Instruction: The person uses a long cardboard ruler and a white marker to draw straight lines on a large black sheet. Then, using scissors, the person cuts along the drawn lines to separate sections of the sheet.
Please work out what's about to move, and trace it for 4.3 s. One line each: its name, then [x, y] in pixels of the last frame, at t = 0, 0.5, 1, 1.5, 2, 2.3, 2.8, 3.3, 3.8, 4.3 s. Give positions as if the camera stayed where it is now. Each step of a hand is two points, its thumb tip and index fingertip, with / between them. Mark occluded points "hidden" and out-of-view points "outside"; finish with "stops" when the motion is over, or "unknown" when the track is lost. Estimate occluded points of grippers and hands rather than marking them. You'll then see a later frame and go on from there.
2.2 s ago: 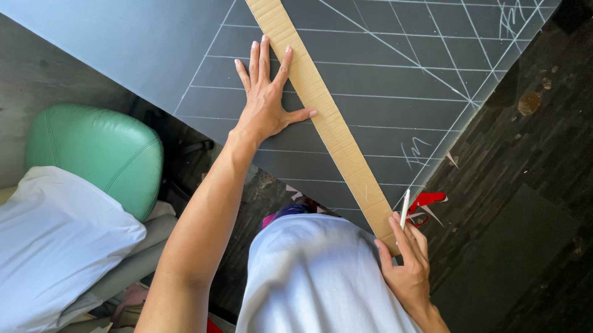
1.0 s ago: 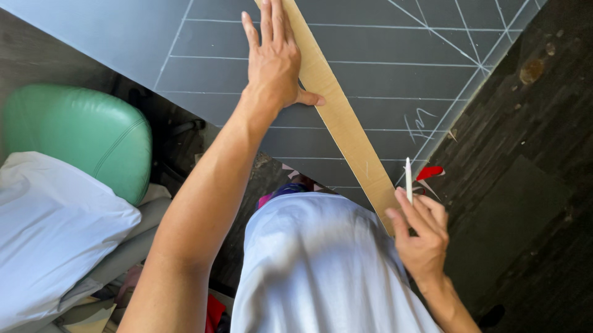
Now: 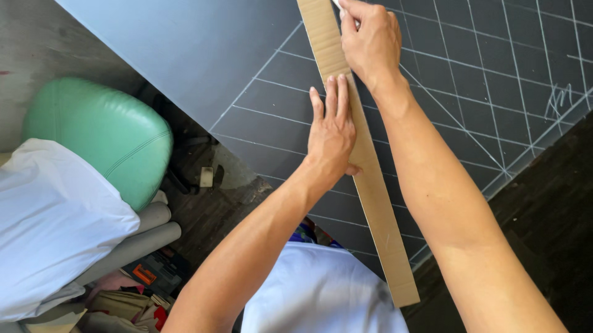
long cardboard ruler: [356, 134] [362, 146] [363, 151] [361, 148] [354, 145] [354, 141] [354, 137] [367, 152] [392, 136] [392, 141]
white marker: [338, 5] [431, 306] [378, 241] [388, 274] [371, 229] [364, 202] [300, 34] [435, 253] [451, 241] [451, 241]
left hand: [351, 177]/[337, 105] [350, 174]/[332, 113] [350, 173]/[337, 110] [347, 172]/[334, 109] [336, 113]/[334, 88] [335, 111]/[333, 64] [345, 78]/[345, 60] [357, 141]/[343, 83] [381, 143]/[373, 74] [380, 144]/[369, 74]
right hand: [344, 7]/outside [437, 318]/[436, 302] [381, 267]/[383, 245] [392, 303]/[394, 280] [376, 260]/[377, 238] [365, 227]/[370, 206] [291, 72]/[302, 45] [394, 277]/[423, 255] [414, 263]/[441, 243] [416, 264]/[443, 244]

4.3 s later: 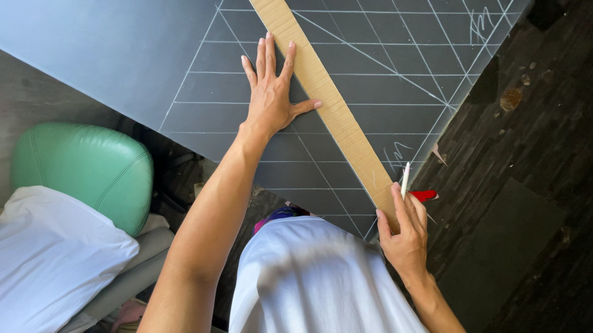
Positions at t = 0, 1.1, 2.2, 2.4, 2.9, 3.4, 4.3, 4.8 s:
long cardboard ruler: [328, 99] [324, 90] [328, 98] [331, 100] [328, 95] [346, 84] [359, 91] [361, 93]
white marker: [405, 180] [408, 178] [324, 50] [305, 11] [434, 212] [429, 170] [433, 164] [434, 164]
left hand: [323, 108]/[292, 43] [320, 109]/[292, 43] [328, 128]/[295, 63] [328, 127]/[300, 54] [329, 126]/[292, 57] [353, 111]/[323, 58] [365, 116]/[330, 54] [367, 123]/[330, 53]
right hand: [380, 211]/[396, 184] [382, 210]/[400, 182] [338, 60]/[329, 47] [315, 17]/[308, 8] [445, 234]/[438, 212] [402, 203]/[420, 176] [406, 197]/[421, 171] [406, 198]/[422, 171]

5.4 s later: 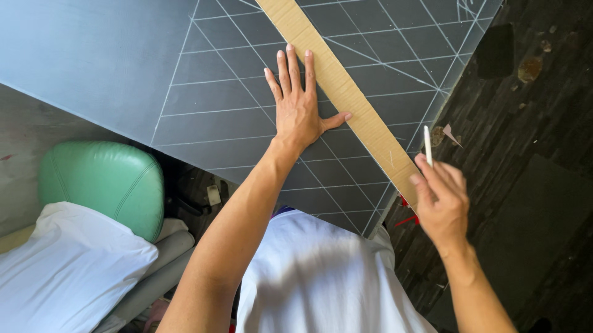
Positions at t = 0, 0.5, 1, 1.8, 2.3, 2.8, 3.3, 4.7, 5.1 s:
long cardboard ruler: [337, 83] [332, 78] [338, 80] [378, 74] [374, 74] [374, 76] [375, 79] [356, 65] [317, 116]
white marker: [428, 147] [383, 109] [392, 119] [465, 140] [459, 141] [458, 142] [449, 124] [450, 144] [429, 55]
left hand: [352, 119]/[303, 53] [350, 122]/[303, 52] [350, 121]/[303, 50] [390, 111]/[347, 46] [390, 116]/[347, 48] [389, 116]/[345, 52] [390, 118]/[345, 51] [376, 120]/[337, 55] [319, 143]/[296, 101]
right hand: [414, 175]/[420, 154] [398, 122]/[390, 105] [421, 140]/[405, 121] [429, 176]/[455, 148] [426, 179]/[448, 151] [426, 179]/[447, 152] [450, 155]/[451, 136] [421, 188]/[442, 153] [445, 107]/[422, 71]

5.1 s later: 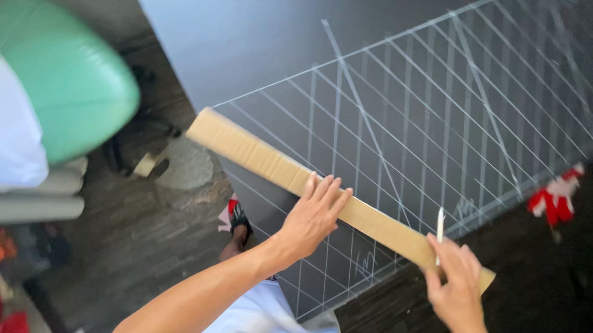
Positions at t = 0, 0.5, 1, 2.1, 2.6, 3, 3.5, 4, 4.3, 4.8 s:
long cardboard ruler: [345, 205] [299, 191] [296, 191] [296, 184] [301, 187] [298, 182] [296, 173] [300, 180] [299, 172] [298, 183]
white marker: [440, 231] [303, 77] [305, 60] hidden hidden hidden [324, 51] [277, 150] [276, 238] [284, 140]
left hand: [333, 226]/[348, 188] [303, 237]/[278, 216] [305, 237]/[288, 222] [310, 238]/[296, 222] [312, 237]/[297, 221] [322, 212]/[301, 203] [337, 190]/[303, 181] [339, 192]/[306, 181] [333, 199]/[312, 192] [337, 191]/[306, 180]
right hand: [426, 269]/[433, 238] [343, 105]/[309, 93] [312, 87]/[300, 69] [329, 61]/[335, 66] unknown

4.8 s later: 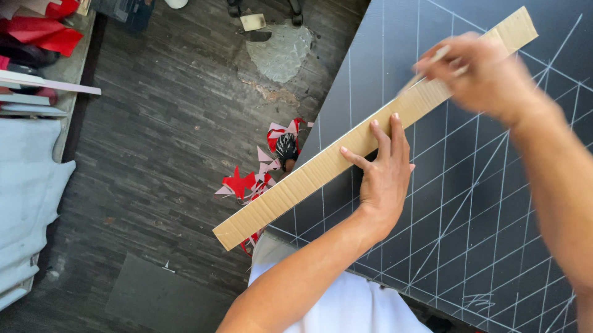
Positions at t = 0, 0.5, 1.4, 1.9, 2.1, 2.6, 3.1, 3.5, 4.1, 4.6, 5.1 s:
long cardboard ruler: [385, 122] [384, 121] [379, 129] [376, 104] [369, 99] [363, 99] [364, 100] [366, 99] [368, 98] [363, 96] [371, 93]
white marker: [424, 69] [504, 18] [508, 26] [510, 31] [500, 31] [495, 34] [494, 35] [494, 34] [495, 37] [499, 32] [423, 31]
left hand: [407, 164]/[396, 126] [407, 163]/[398, 126] [399, 167]/[392, 124] [326, 162]/[314, 131] [327, 153]/[315, 121] [326, 148]/[315, 116] [327, 150]/[315, 119] [328, 150]/[326, 121] [328, 149]/[328, 122] [410, 114]/[397, 82] [419, 112]/[404, 80]
right hand: [429, 70]/[427, 66] [513, 15]/[513, 18] [353, 130]/[340, 108] [478, 57]/[496, 30] [481, 44]/[498, 17] [482, 43]/[491, 33] [482, 43]/[490, 35] [483, 43]/[490, 34] [481, 42]/[488, 35] [480, 43]/[493, 27] [434, 24]/[422, 26]

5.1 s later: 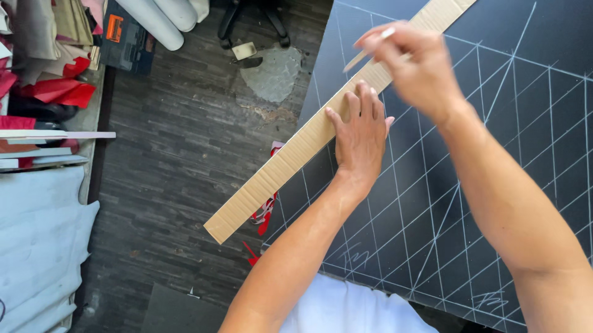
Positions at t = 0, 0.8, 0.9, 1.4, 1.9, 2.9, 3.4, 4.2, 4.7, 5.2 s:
long cardboard ruler: [340, 109] [345, 106] [346, 105] [344, 106] [342, 108] [315, 89] [318, 88] [320, 86] [315, 90] [322, 83]
white marker: [368, 50] [405, 10] [409, 5] [255, 157] [425, 25] hidden hidden hidden [416, 6] [326, 34]
left hand: [388, 121]/[368, 93] [386, 122]/[369, 90] [387, 122]/[370, 90] [380, 118]/[366, 91] [303, 153]/[288, 130] [304, 127]/[291, 98] [304, 126]/[296, 100] [311, 120]/[300, 101] [371, 88]/[355, 58] [367, 92]/[351, 58]

